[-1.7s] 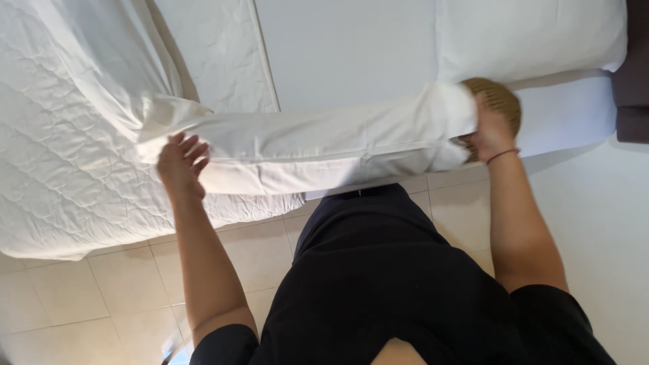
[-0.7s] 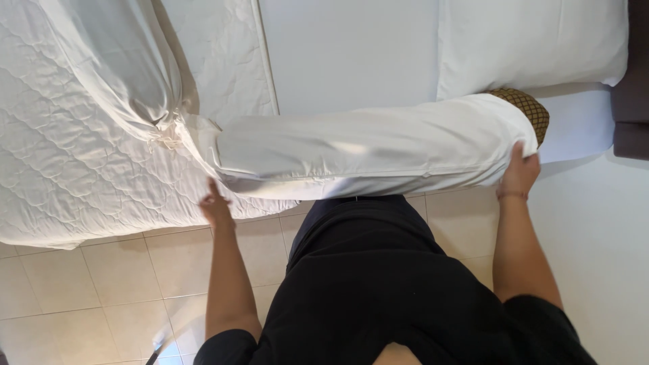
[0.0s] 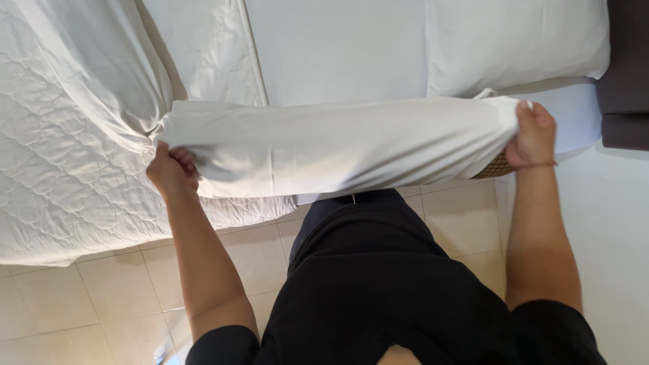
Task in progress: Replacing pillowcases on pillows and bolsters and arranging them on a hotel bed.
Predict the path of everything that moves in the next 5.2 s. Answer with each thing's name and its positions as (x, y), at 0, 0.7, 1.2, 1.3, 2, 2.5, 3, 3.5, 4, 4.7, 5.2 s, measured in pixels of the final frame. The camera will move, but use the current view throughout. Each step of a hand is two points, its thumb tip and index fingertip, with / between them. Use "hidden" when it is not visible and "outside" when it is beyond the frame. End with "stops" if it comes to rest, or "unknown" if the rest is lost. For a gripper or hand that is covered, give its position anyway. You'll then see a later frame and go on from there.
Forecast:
brown checked bolster in white drawstring cover: (340, 145) (345, 148) (357, 148) (357, 147) (327, 141) (344, 137) (353, 130) (316, 139) (327, 142) (337, 131) (293, 148)
left hand: (167, 143)/(175, 152) (270, 145)/(279, 145) (247, 178)/(260, 191) (248, 172)/(259, 180) (209, 132)/(212, 127) (221, 154)/(236, 164) (246, 151)/(256, 162) (195, 123)/(206, 128) (208, 154)/(218, 156) (241, 153)/(249, 166) (195, 128)/(199, 127)
right hand: (515, 106)/(509, 103) (471, 130)/(472, 131) (491, 165)/(490, 166) (480, 182)/(478, 180) (436, 134)/(440, 135) (514, 121)/(511, 124) (479, 174)/(480, 170) (497, 99)/(488, 100) (499, 119)/(499, 124) (486, 167)/(483, 163) (465, 117)/(460, 123)

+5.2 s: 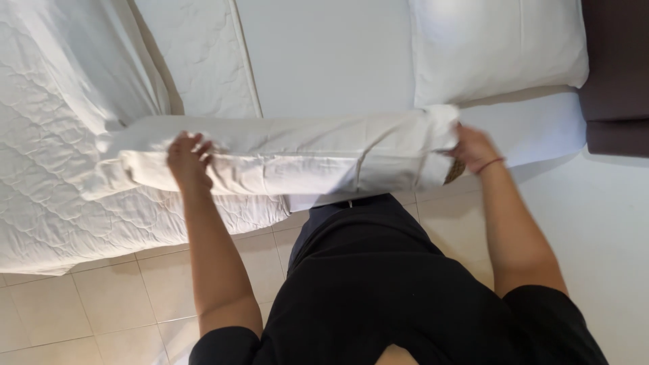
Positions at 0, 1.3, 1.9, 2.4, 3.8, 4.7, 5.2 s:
brown checked bolster in white drawstring cover: (284, 155) (319, 143) (290, 150) (305, 144) (277, 163) (277, 135) (253, 141)
left hand: (188, 136)/(193, 135) (234, 160)/(242, 169) (191, 144)/(202, 142) (211, 170)/(224, 188) (194, 167)/(197, 167) (170, 131)/(180, 139) (280, 127)/(251, 106)
right hand: (451, 126)/(447, 132) (483, 173)/(481, 169) (434, 152)/(433, 159) (493, 139)/(492, 142) (465, 147)/(464, 147) (499, 120)/(488, 116) (444, 159)/(442, 157)

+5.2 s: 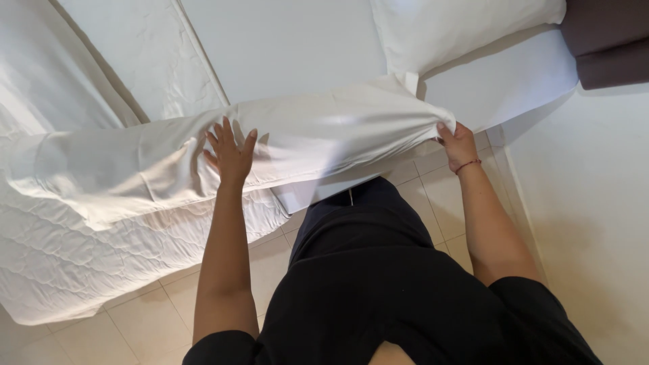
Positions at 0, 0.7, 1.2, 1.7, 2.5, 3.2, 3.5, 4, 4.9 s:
brown checked bolster in white drawstring cover: (233, 152) (242, 148) (277, 141) (301, 147) (270, 144) (285, 130) (297, 118) (291, 122) (290, 124)
left hand: (256, 133)/(224, 118) (337, 139)/(304, 115) (442, 123)/(441, 118) (467, 143)/(467, 121) (474, 128)/(462, 134) (447, 128)/(448, 130) (448, 133)/(452, 126) (463, 137)/(450, 142) (467, 111)/(461, 120)
right hand: (430, 128)/(428, 125) (460, 146)/(462, 157) (578, 103)/(584, 127) (604, 99)/(594, 104) (515, 146)/(511, 150) (597, 98)/(578, 99) outside/(634, 69) (557, 23)/(541, 20) (464, 124)/(464, 122)

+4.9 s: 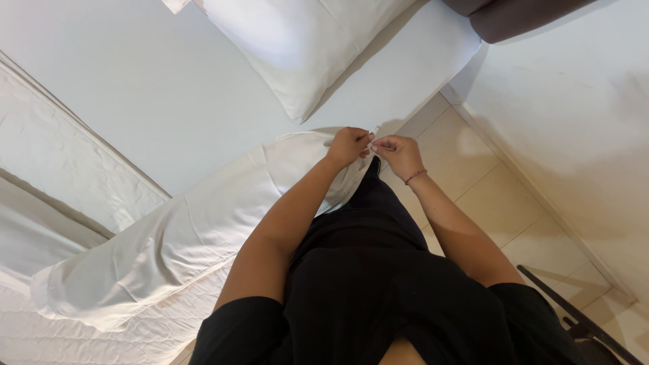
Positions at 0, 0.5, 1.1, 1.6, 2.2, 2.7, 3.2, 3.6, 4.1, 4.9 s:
left hand: (373, 135)/(373, 142) (372, 150)/(370, 147) (356, 126)/(361, 137) (337, 122)/(346, 125) (371, 161)/(362, 150) (358, 146)/(359, 141) (353, 143)/(357, 137) (352, 141)/(357, 133) (350, 141)/(352, 125) (350, 145)/(340, 116)
right hand: (374, 148)/(374, 146) (376, 143)/(372, 147) (396, 134)/(395, 144) (389, 148)/(390, 157) (363, 103)/(360, 112) (362, 142)/(360, 136) (361, 150)/(355, 144) (359, 153)/(357, 153) stops

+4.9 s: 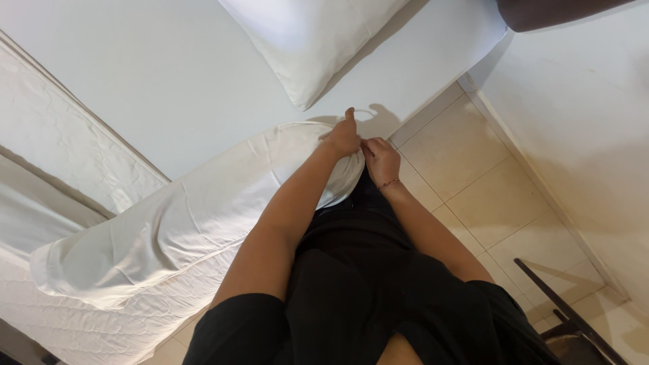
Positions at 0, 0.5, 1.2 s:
left hand: (357, 139)/(349, 108) (359, 146)/(360, 142) (361, 150)/(356, 151)

